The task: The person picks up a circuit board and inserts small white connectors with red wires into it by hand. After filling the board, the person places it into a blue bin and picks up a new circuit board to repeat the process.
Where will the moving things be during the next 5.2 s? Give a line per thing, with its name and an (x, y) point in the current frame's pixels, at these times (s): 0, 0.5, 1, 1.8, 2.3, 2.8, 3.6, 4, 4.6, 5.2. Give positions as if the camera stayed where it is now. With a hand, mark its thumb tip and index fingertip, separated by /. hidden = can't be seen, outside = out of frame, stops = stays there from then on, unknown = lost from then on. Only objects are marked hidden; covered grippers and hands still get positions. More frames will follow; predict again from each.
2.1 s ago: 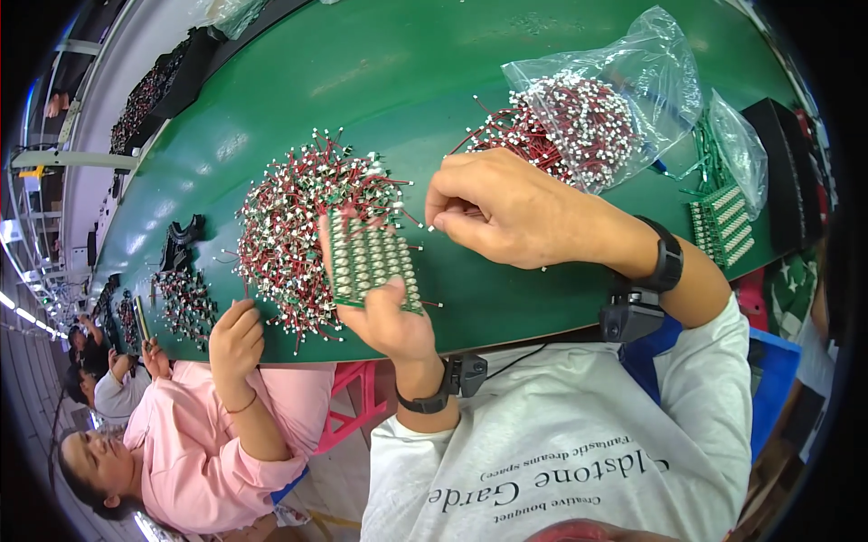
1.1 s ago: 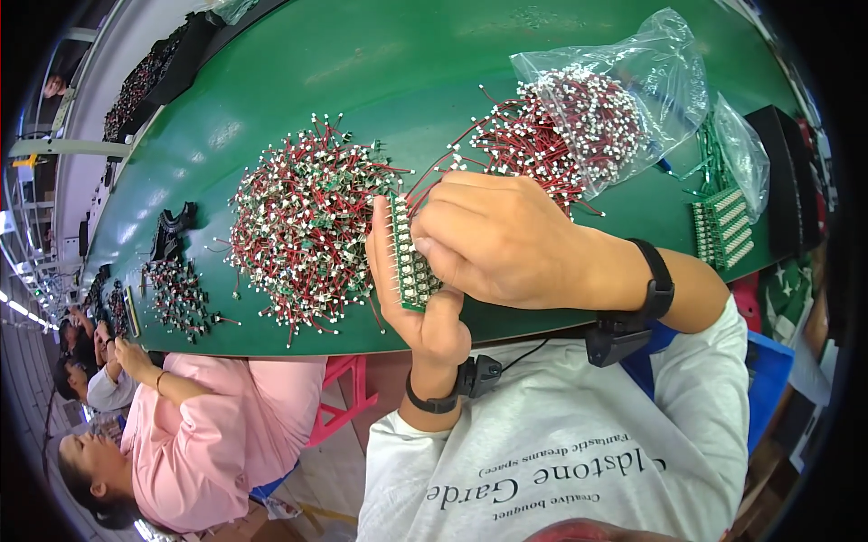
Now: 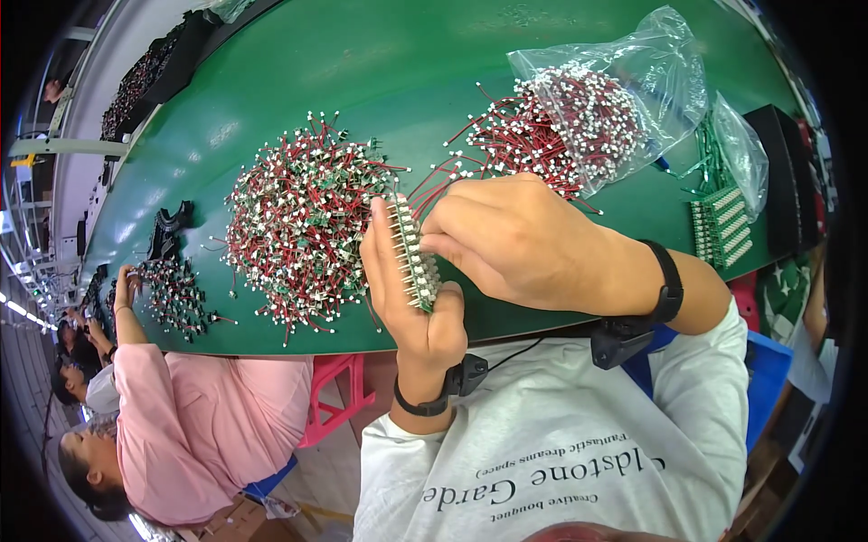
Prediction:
green circuit board panel with white sockets: (412, 253) (421, 258) (367, 276) (399, 244) (401, 240) (407, 240) (401, 248) (361, 266) (376, 247) (384, 227)
red wire with white connectors: hidden hidden hidden (456, 202) (426, 185) (426, 196) (421, 195) hidden hidden hidden
red wire with white connectors: hidden hidden hidden hidden hidden hidden hidden (460, 170) (451, 168) (431, 242)
left hand: (440, 283)/(377, 203) (447, 296)/(390, 207) (381, 311)/(330, 226) (415, 280)/(367, 199) (433, 252)/(370, 191) (433, 257)/(367, 194) (425, 278)/(362, 209) (372, 289)/(315, 226) (391, 270)/(337, 201) (407, 239)/(348, 188)
right hand: (441, 247)/(443, 238) (443, 251)/(449, 245) (490, 82)/(494, 74) (439, 210)/(422, 193) (424, 247)/(424, 238) (444, 243)/(443, 235) (436, 243)/(434, 230) (463, 131)/(459, 129) (446, 148)/(442, 141) (420, 250)/(417, 237)

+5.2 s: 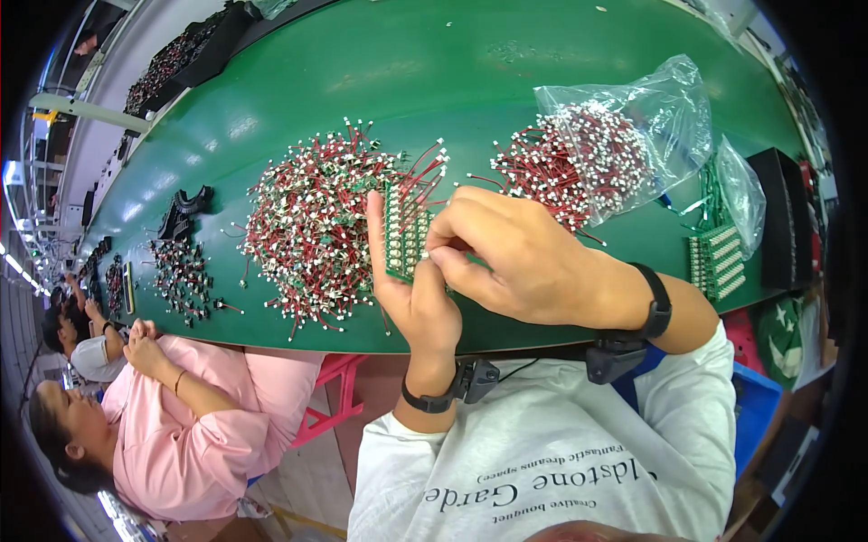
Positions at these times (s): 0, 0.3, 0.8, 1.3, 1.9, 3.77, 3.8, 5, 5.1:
green circuit board panel with white sockets: (408, 234) (417, 237) (420, 238) (427, 245) (371, 264) (421, 243) (421, 242) (416, 239) (414, 238)
red wire with white connectors: (454, 251) (454, 248) (455, 201) (456, 197) hidden hidden hidden hidden hidden
red wire with white connectors: hidden hidden hidden hidden (473, 189) (444, 234) (445, 234) (460, 227) (459, 227)
left hand: (430, 247)/(378, 194) (442, 245)/(389, 197) (441, 245)/(389, 196) (440, 265)/(397, 202) (382, 288)/(325, 226) (448, 250)/(393, 204) (447, 251)/(393, 204) (437, 261)/(379, 196) (433, 261)/(373, 194)
right hand: (445, 256)/(444, 244) (442, 253)/(444, 239) (450, 256)/(448, 245) (447, 255)/(452, 247) (484, 172)/(481, 164) (450, 268)/(450, 259) (451, 268)/(451, 259) (513, 181)/(511, 168) (511, 176)/(512, 165)

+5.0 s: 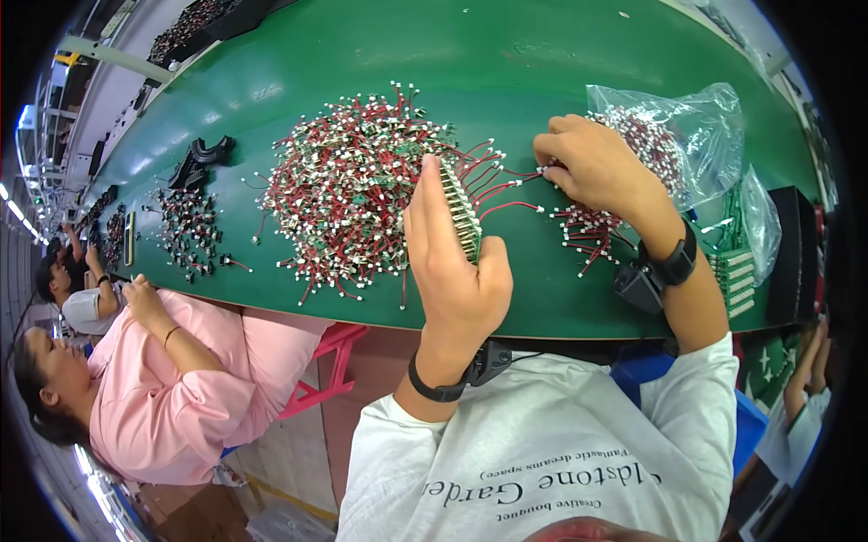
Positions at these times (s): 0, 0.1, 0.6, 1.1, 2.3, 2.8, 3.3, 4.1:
green circuit board panel with white sockets: (460, 210) (459, 208) (301, 232) (226, 276) (233, 267) (247, 268) (492, 194) (499, 194)
red wire with white connectors: (529, 175) (528, 169) (531, 160) (534, 157) (530, 158) (552, 141) (589, 114) (575, 151)
left hand: (477, 237)/(428, 159) (473, 235)/(424, 156) (315, 249)/(273, 199) (217, 291)/(204, 256) (208, 283)/(203, 255) (215, 287)/(216, 245) (469, 184)/(485, 112) (485, 191)/(493, 151)
right hand: (554, 171)/(554, 158) (553, 166)/(556, 156) (557, 166)/(563, 157) (557, 159)/(563, 150) (549, 145)/(556, 141) (583, 105)/(567, 95) (603, 109)/(583, 89) (566, 152)/(567, 141)

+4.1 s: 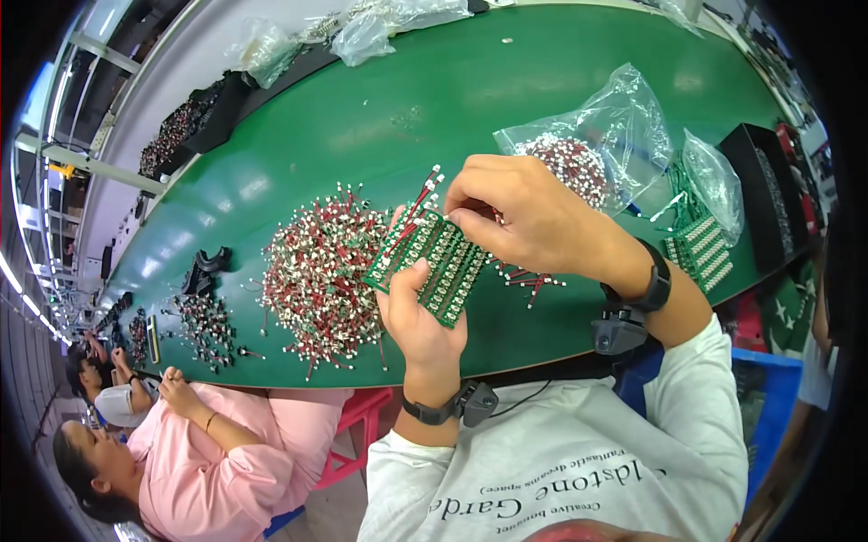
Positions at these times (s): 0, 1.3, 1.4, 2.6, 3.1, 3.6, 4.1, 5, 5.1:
green circuit board panel with white sockets: (429, 263) (446, 264) (447, 265) (409, 288) (415, 282) (427, 283) (435, 281) (388, 295) (388, 295)
red wire with white connectors: (468, 213) (464, 222) (464, 223) (411, 223) (425, 215) hidden hidden hidden hidden
red wire with white connectors: hidden hidden hidden (466, 210) (455, 237) (461, 239) (453, 243) hidden hidden
left hand: (414, 264)/(417, 229) (456, 266)/(427, 216) (456, 268)/(426, 217) (382, 288)/(402, 243) (398, 284)/(397, 248) (435, 286)/(404, 237) (450, 285)/(414, 233) (388, 298)/(353, 255) (388, 296)/(353, 255)
right hand: (460, 217)/(460, 206) (485, 232)/(470, 220) (486, 232)/(470, 221) (469, 208)/(468, 201) (448, 247)/(449, 239) (451, 253)/(452, 239) (458, 259)/(455, 239) (456, 221)/(457, 205) (453, 219)/(453, 206)

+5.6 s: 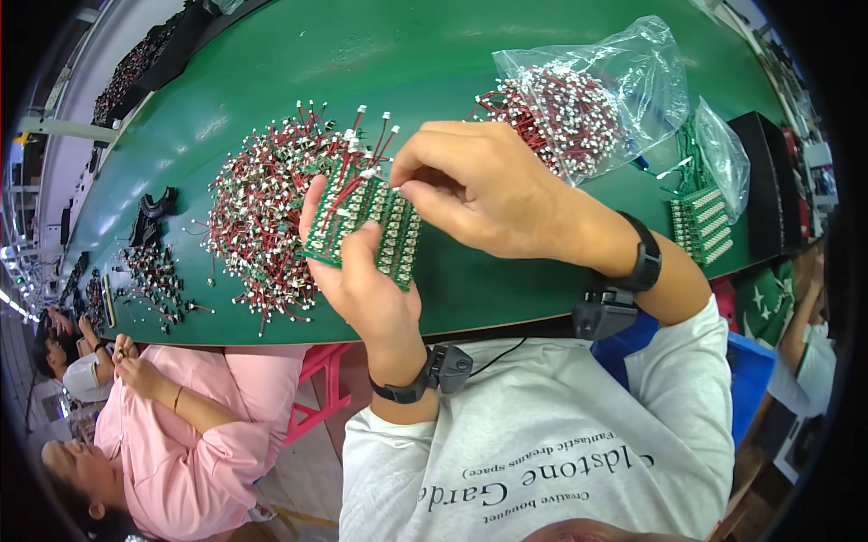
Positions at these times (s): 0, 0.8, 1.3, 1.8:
green circuit board panel with white sockets: (364, 226) (401, 222) (408, 214) (419, 213)
red wire with white connectors: (420, 186) (443, 181) stops
left hand: (369, 226)/(323, 175) (416, 225)/(364, 169) (432, 216)/(383, 164) (431, 222)/(393, 170)
right hand: (411, 189)/(407, 176) (422, 195)/(424, 175) (437, 196)/(439, 173) (450, 197)/(448, 177)

